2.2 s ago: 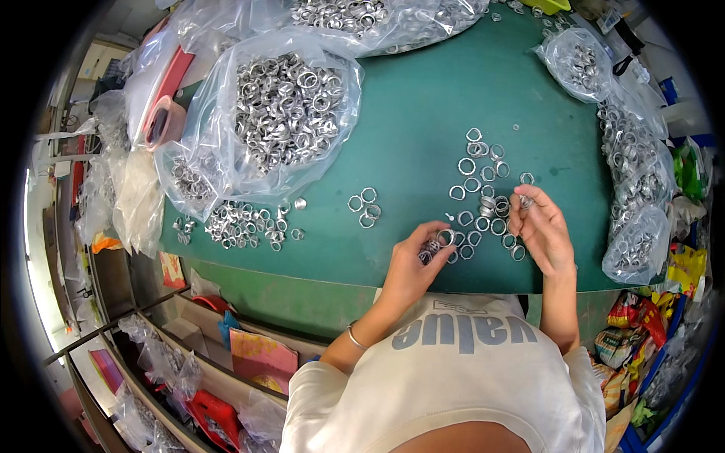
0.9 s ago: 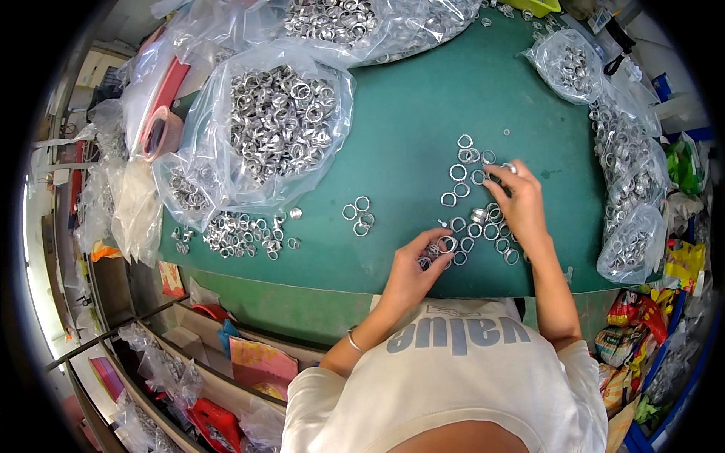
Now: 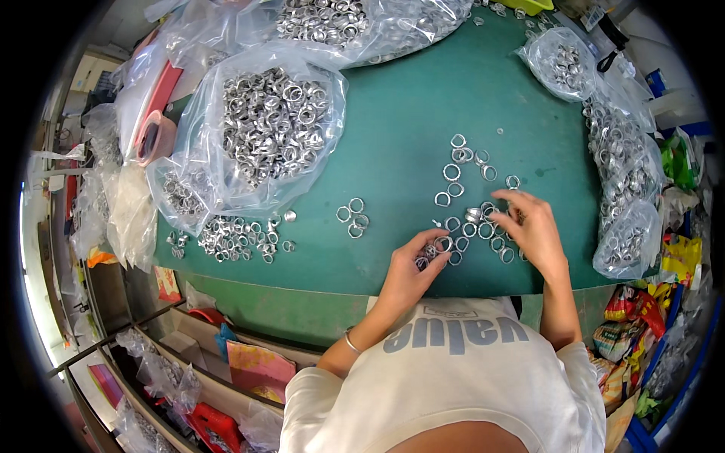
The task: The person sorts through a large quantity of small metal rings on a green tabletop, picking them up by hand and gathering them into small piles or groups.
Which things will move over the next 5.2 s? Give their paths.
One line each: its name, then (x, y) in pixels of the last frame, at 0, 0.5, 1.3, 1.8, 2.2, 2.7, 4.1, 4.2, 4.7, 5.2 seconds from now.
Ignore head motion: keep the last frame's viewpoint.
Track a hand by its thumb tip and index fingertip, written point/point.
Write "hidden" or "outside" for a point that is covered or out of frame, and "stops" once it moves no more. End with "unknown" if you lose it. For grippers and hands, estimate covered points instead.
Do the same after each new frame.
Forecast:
small bunch of silver metal rings: (433, 251) (435, 252) (433, 249) (449, 253) (454, 251) (433, 252) (425, 250) (423, 251) (429, 266) (413, 260)
handful of silver metal rings: (529, 197) (544, 215) (523, 229) (509, 238) (500, 249) (530, 190) (585, 238) (572, 240) (529, 248) (554, 251)
left hand: (447, 256)/(445, 233) (451, 256)/(449, 234) (451, 251)/(449, 228) (466, 259)/(466, 233) (473, 249)/(474, 223) (452, 247)/(448, 234) (439, 242)/(441, 232) (437, 243)/(439, 231) (441, 270)/(437, 250) (434, 259)/(424, 239)
right hand: (495, 213)/(498, 195) (552, 185)/(534, 194) (496, 224)/(498, 209) (509, 211)/(504, 225) (496, 219)/(487, 227) (512, 189)/(518, 179) (596, 211)/(590, 215) (581, 213)/(573, 219) (513, 248)/(525, 244) (457, 270)/(454, 251)

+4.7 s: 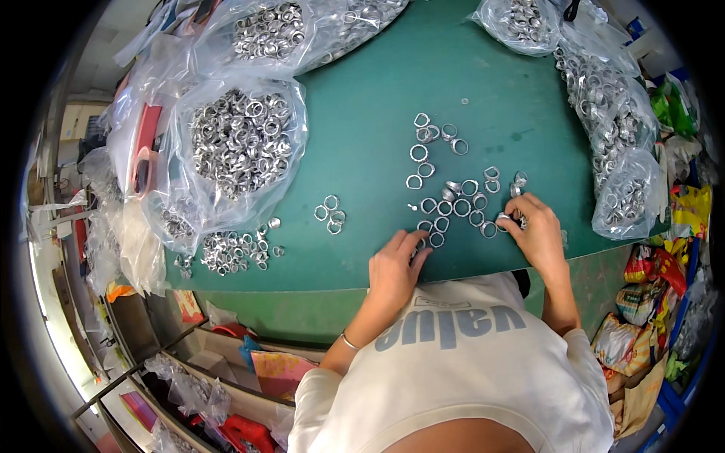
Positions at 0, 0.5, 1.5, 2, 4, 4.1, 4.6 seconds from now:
small bunch of silver metal rings: (416, 251) (398, 248) (394, 241) (391, 240) hidden hidden hidden
handful of silver metal rings: (519, 219) (546, 218) (604, 217) (605, 143) hidden hidden hidden
left hand: (430, 254)/(421, 234) (419, 245)/(405, 226) (409, 230)/(407, 222) (406, 228)/(406, 221) (417, 219)/(415, 214) (418, 219)/(416, 215) (394, 198)/(392, 180)
right hand: (502, 221)/(514, 215) (444, 252)/(437, 233) (613, 185)/(604, 191) (615, 114)/(607, 119) (225, 200)/(227, 196) (333, 142)/(330, 140) (529, 90)/(556, 76)

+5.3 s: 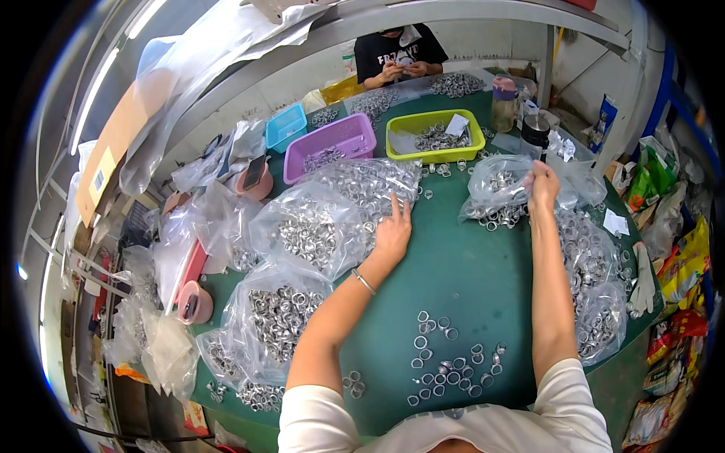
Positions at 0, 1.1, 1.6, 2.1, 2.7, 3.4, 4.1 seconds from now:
small clear plastic bag of metal rings: (501, 185) (447, 169) stops
loose pile of silver metal rings: (504, 216) (504, 216) (500, 210) (499, 240) (479, 300) (469, 302) (471, 306)
left hand: (396, 224)/(401, 199) (427, 169)/(424, 164) (439, 189)/(439, 170) (483, 221)/(480, 203) (466, 239)/(471, 228) (475, 226)/(476, 209) (464, 288)/(466, 286)
right hand: (535, 165)/(532, 161) (494, 157)/(502, 148) (491, 238)/(496, 222) (492, 211)/(501, 198) (502, 230)/(507, 216) (489, 275)/(493, 260) (488, 197)/(496, 182)

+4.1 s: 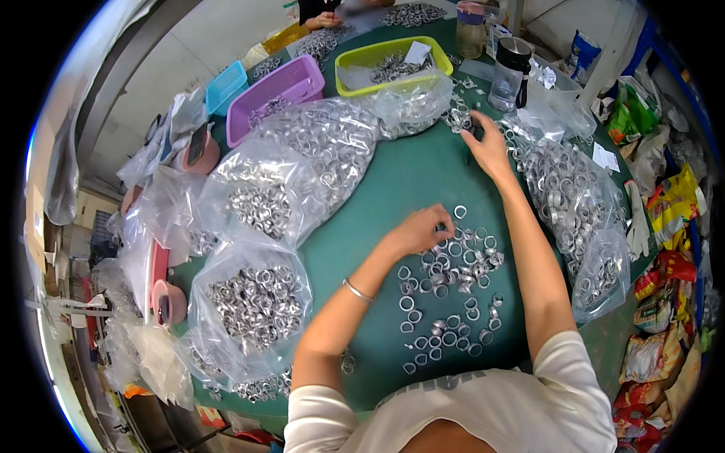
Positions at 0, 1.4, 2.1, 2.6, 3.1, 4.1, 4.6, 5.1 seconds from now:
small cluster of silver metal rings: (460, 118) (449, 198) stops
few silver metal rings: hidden hidden hidden hidden hidden (451, 85) (467, 87) (470, 97)
left hand: (447, 234)/(449, 232) (420, 168)/(425, 163) (417, 168)/(420, 158) (415, 169)/(418, 159) (412, 172)/(415, 162) (418, 172)/(419, 163) stops
right hand: (463, 131)/(470, 113) (444, 145)/(443, 133) (444, 127)/(455, 117) (462, 117)/(466, 113) (459, 142)/(460, 141) (443, 91)/(450, 83) (468, 72)/(460, 75) (482, 78)/(462, 80)

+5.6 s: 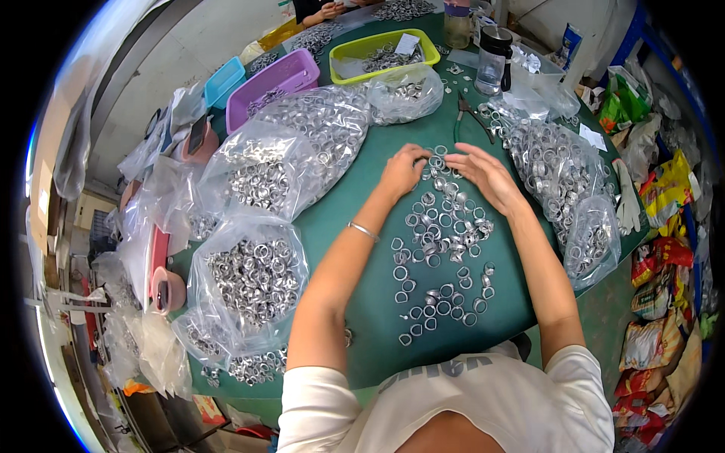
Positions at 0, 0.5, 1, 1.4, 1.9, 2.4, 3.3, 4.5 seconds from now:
small bunch of silver metal rings: (397, 183) (393, 211) (388, 243) (381, 318) (391, 337) (393, 333) (405, 329) (411, 330)
loose pile of silver metal rings: (451, 226) (446, 234) (448, 259) (432, 258) (430, 252) stops
small cluster of silver metal rings: (446, 186) (440, 206) hidden hidden hidden hidden hidden hidden
handful of wide silver rings: hidden hidden hidden hidden hidden (463, 267) (437, 291) (456, 284)
left hand: (423, 163)/(427, 155) (425, 193)/(433, 192) (399, 237)/(404, 227) (396, 311)/(393, 292) (382, 307)/(398, 293) (406, 319)/(402, 300) (394, 305)/(417, 298) (384, 303)/(409, 293)
right hand: (471, 154)/(455, 146) (456, 209)/(446, 194) (421, 189)/(414, 168) (453, 272)/(438, 253) (435, 251)/(432, 242) (462, 266)/(445, 263) (436, 293)/(425, 286) (443, 303)/(442, 277)

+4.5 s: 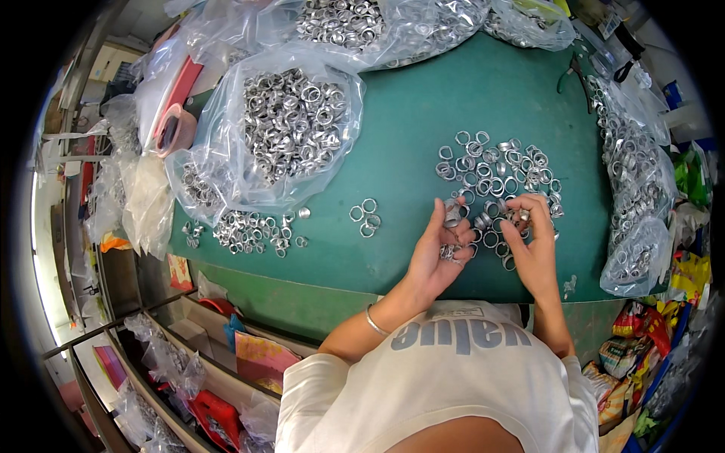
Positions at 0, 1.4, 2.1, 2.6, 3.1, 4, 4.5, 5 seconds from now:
small bunch of silver metal rings: (451, 246) (441, 243) (444, 239) (436, 221) (427, 204) (432, 207) stops
handful of wide silver rings: (520, 219) (557, 193) (560, 208) (552, 207) (543, 206) (541, 183) (560, 188) (581, 193)
left hand: (434, 203)/(465, 204) (464, 236)/(469, 223) (465, 238)/(468, 222) (449, 194)/(444, 168) (444, 199)/(446, 186) (434, 194)/(439, 184) (435, 201)/(438, 181) (447, 205)/(448, 183)
right hand: (498, 232)/(509, 204) (554, 198)/(558, 178) (551, 211)/(561, 196) (541, 208)/(539, 204) (541, 206)/(544, 207) (533, 187)/(539, 181) (533, 195)/(536, 179) (595, 175)/(581, 168)

